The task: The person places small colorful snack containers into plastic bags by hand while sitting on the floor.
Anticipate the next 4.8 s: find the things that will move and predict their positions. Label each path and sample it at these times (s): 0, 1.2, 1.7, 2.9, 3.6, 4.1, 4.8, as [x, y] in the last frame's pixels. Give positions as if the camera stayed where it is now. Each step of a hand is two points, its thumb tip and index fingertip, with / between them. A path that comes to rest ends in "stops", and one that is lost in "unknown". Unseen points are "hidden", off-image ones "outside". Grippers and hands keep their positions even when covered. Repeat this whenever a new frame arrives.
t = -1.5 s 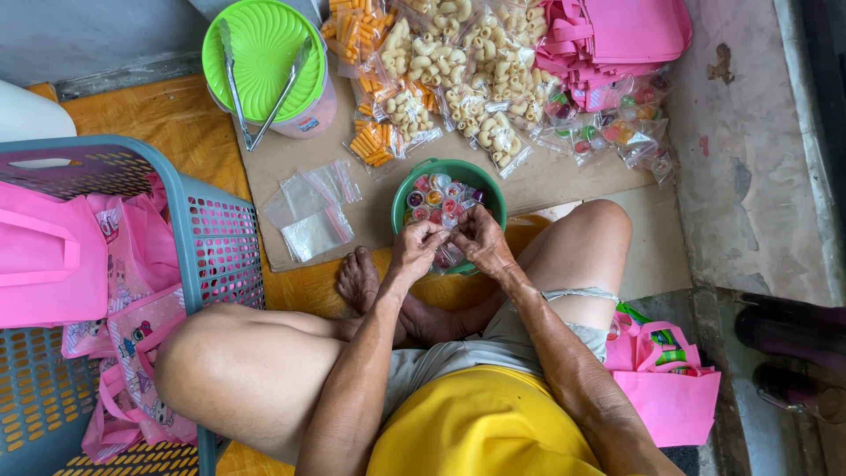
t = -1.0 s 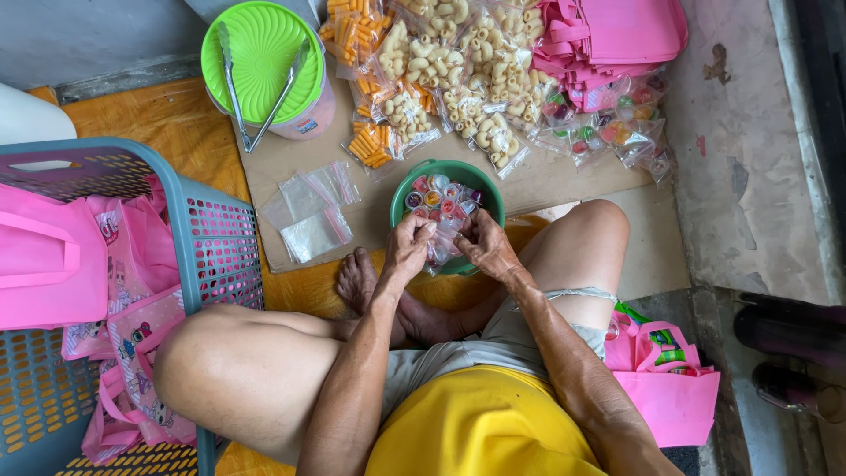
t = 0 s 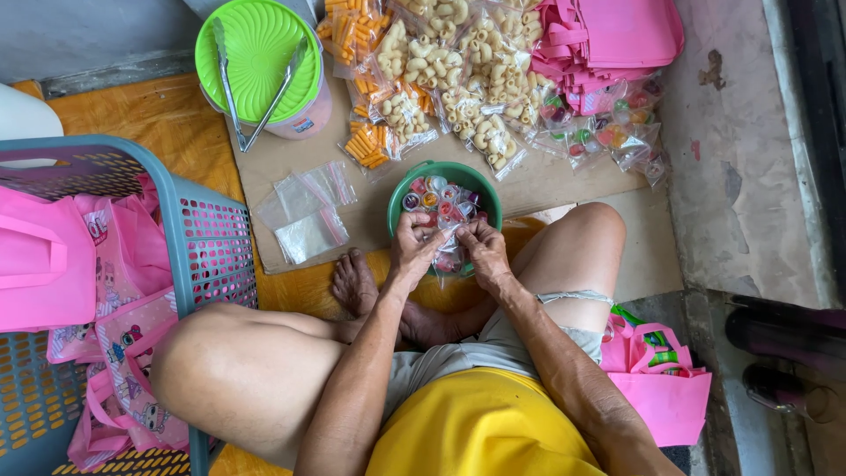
clear zip bag of jelly cups: [448, 249] [446, 249] [445, 251] [450, 245] [452, 240] [506, 201] [632, 104]
left hand: [450, 230]/[428, 220] [445, 246]/[437, 231] [444, 247]/[429, 230] [441, 245]/[436, 235] [450, 226]/[450, 229] [455, 213]/[439, 210] [291, 215]/[280, 213]
right hand: [458, 230]/[459, 238] [455, 239]/[463, 226] [454, 242]/[462, 229] [465, 231]/[476, 229] [478, 222]/[491, 222] [508, 199]/[516, 194] [448, 253]/[460, 233]

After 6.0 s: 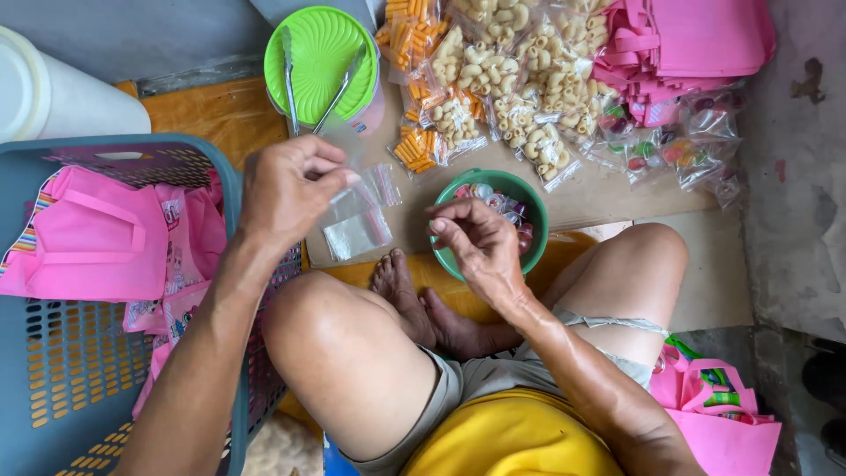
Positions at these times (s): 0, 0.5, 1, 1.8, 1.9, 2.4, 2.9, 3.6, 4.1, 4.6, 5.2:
clear zip bag: [337, 152] [477, 252] [484, 250] [474, 249] [475, 249] [475, 241] [444, 232] [421, 215] [415, 218] [411, 217] [407, 219]
purple jelly cup: [454, 207] [454, 207] [454, 207] [454, 207] [454, 207] [454, 207] [454, 207] [459, 217] [463, 227] [441, 223] [415, 219]
left hand: [345, 180]/[341, 161] [470, 256]/[485, 239] [481, 264]/[483, 245] [475, 260]/[470, 246] [474, 264]/[470, 248] [472, 254]/[478, 245] [429, 212]/[435, 213] [426, 217]/[417, 213] [421, 213]/[405, 216] [428, 213]/[411, 217] [416, 207]/[404, 206]
right hand: [436, 222]/[436, 220] [496, 241]/[492, 238] [491, 250]/[491, 248] [480, 254]/[483, 249] [484, 252]/[485, 251] [478, 254]/[474, 243] [446, 230]/[439, 224] [457, 224]/[457, 212] [462, 237]/[466, 216] [440, 233]/[441, 219] [448, 235]/[448, 232]

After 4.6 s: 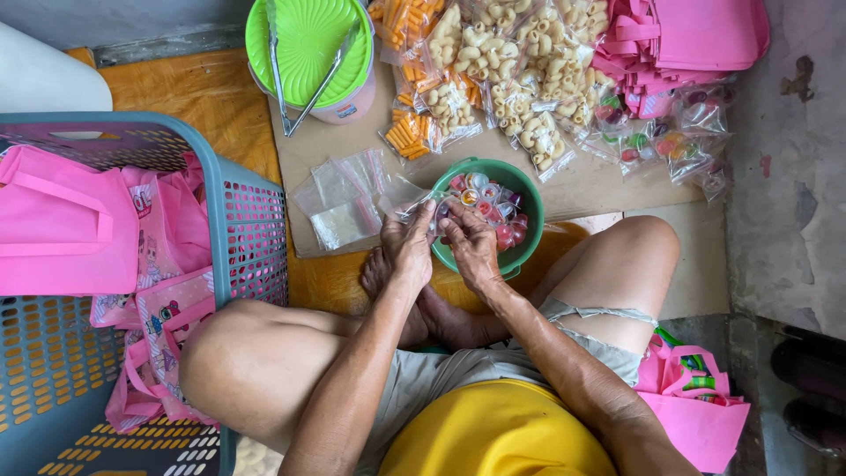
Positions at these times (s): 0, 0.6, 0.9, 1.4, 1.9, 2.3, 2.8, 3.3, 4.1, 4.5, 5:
clear zip bag: [412, 204] [407, 205] [407, 204] [407, 202] [409, 192] [406, 195] [413, 203] [421, 201] [435, 197] [442, 198] [457, 217]
purple jelly cup: [443, 210] [414, 205] [414, 203] [417, 200] [420, 191] [409, 189] [409, 192] [421, 191] [431, 189] [432, 185] hidden
orange jelly cup: [468, 197] [468, 197] [459, 201] [441, 209] [434, 202] hidden hidden hidden hidden [430, 204] [450, 224]
red jelly cup: hidden hidden hidden hidden hidden hidden [475, 219] [456, 206] [450, 195] [447, 192] [458, 205]
left hand: [430, 200]/[412, 203] [418, 193]/[404, 190] [409, 192]/[402, 189] [418, 193]/[408, 189] [427, 193]/[420, 196] [420, 190]/[410, 191] [408, 189]/[408, 189] [416, 188]/[420, 189] [448, 199]/[434, 192] [445, 200]/[430, 189] [439, 194]/[435, 196]
right hand: [443, 222]/[444, 206] [447, 222]/[446, 218] [444, 233]/[448, 214] [443, 215]/[448, 200] [440, 216]/[445, 210] [454, 207]/[448, 204] [462, 226]/[465, 210] [452, 215]/[456, 200] [465, 216]/[459, 213] [465, 220]/[449, 226] [488, 208]/[492, 202]

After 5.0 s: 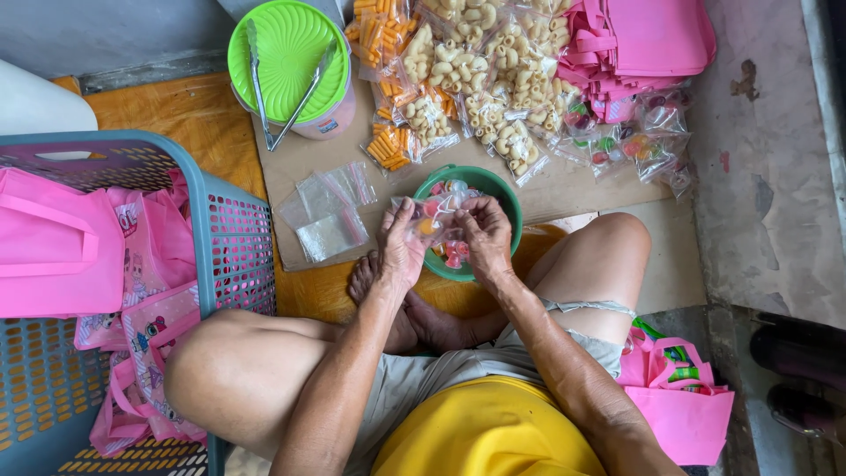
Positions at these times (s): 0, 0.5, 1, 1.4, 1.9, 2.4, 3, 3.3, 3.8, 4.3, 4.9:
clear zip bag: [431, 221] [460, 233] [463, 238] [464, 239] [463, 240] [462, 242] [465, 243] [464, 244] [466, 241] [492, 223] [642, 157]
orange jelly cup: [424, 227] [464, 241] [464, 244] [467, 248] hidden hidden hidden hidden hidden hidden hidden
red jelly cup: [431, 209] [447, 236] [450, 240] [450, 245] hidden hidden hidden hidden hidden hidden hidden
left hand: [412, 200]/[409, 203] [446, 215]/[445, 216] [451, 220]/[450, 220] [454, 224]/[454, 223] [458, 229]/[458, 225] [460, 232]/[459, 229] [464, 232]/[451, 216] [458, 230]/[442, 212] [446, 230]/[435, 214] [447, 230]/[443, 219] [320, 263]/[295, 229]
right hand: [458, 210]/[462, 205] [478, 222]/[493, 202] [483, 223]/[494, 210] [479, 224]/[490, 213] [474, 227]/[485, 216] [469, 228]/[481, 216] [475, 230]/[490, 221] [476, 227]/[494, 220] [486, 225]/[505, 218] [518, 208]/[531, 202] [586, 193]/[596, 185]

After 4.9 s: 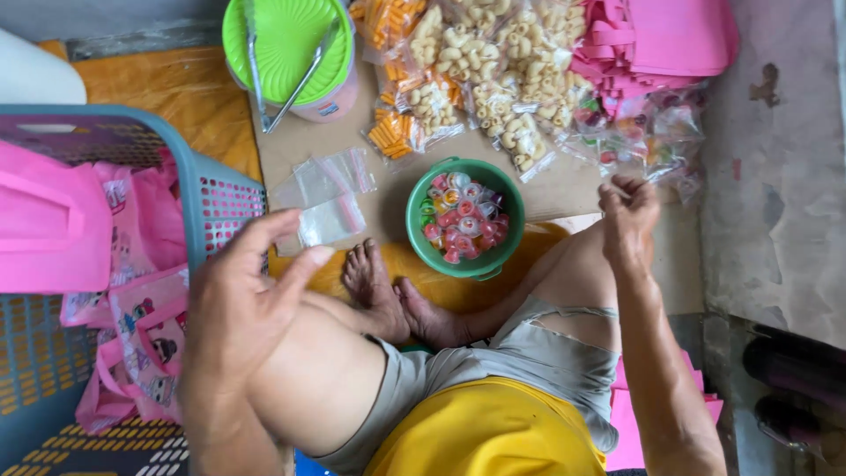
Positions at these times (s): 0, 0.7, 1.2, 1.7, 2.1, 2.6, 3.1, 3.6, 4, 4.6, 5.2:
clear zip bag: [330, 219] [326, 213] [333, 214] [289, 187] [408, 187] [436, 200] [428, 206] [464, 197] [413, 207] [387, 187] [379, 196]
left hand: [322, 257]/[297, 219] [355, 206]/[340, 209] [349, 206]/[341, 209] [294, 178]/[285, 174] [407, 188]/[409, 172] [463, 242]/[456, 208] [467, 242]/[460, 222] [479, 233]/[483, 216] [414, 189]/[430, 189] [388, 179]/[381, 174] [386, 176]/[381, 186]
right hand: [604, 191]/[615, 183] [457, 270]/[466, 258] [460, 272]/[470, 260] [443, 255]/[448, 244] [431, 183]/[425, 174] [480, 222]/[474, 217] [477, 227]/[475, 223] [489, 206]/[482, 201] [434, 202]/[430, 206] [422, 179]/[418, 185] [430, 229]/[425, 216]

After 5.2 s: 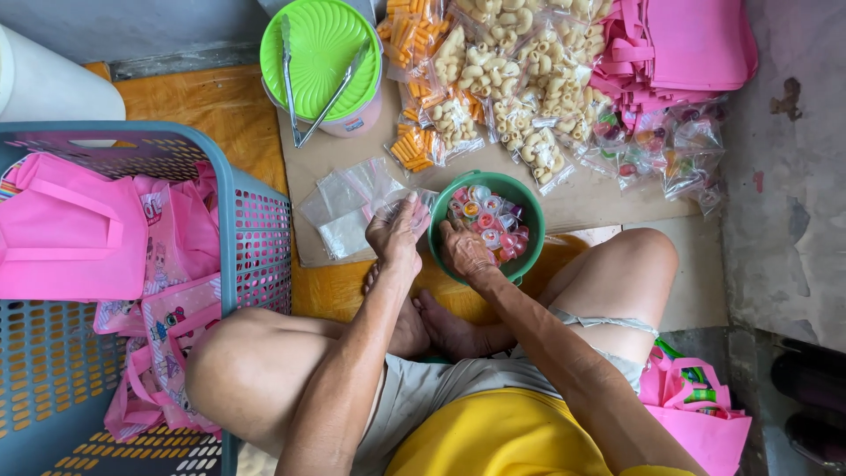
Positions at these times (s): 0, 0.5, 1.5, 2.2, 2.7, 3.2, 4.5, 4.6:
clear zip bag: [403, 212] [427, 212] [428, 207] [430, 204] [438, 201] [436, 200] [436, 211] [436, 212]
green jelly cup: hidden [457, 219] [437, 212] [434, 208] [446, 206] [445, 204] [434, 207] [435, 208]
red jelly cup: hidden hidden hidden [490, 229] [462, 219] [455, 216] [448, 221] [448, 223]
left hand: [411, 192]/[406, 201] [436, 198]/[427, 205] [457, 210]/[434, 196] [443, 205]/[433, 194] [454, 209]/[441, 190] [447, 207]/[441, 197] [447, 208]/[444, 194] [446, 207]/[436, 193]
right hand: [449, 243]/[444, 231] [454, 231]/[463, 211] [482, 210]/[475, 199] [483, 227]/[484, 212] [459, 227]/[469, 215] [463, 227]/[468, 221] [457, 233]/[449, 221] [455, 236]/[447, 228]

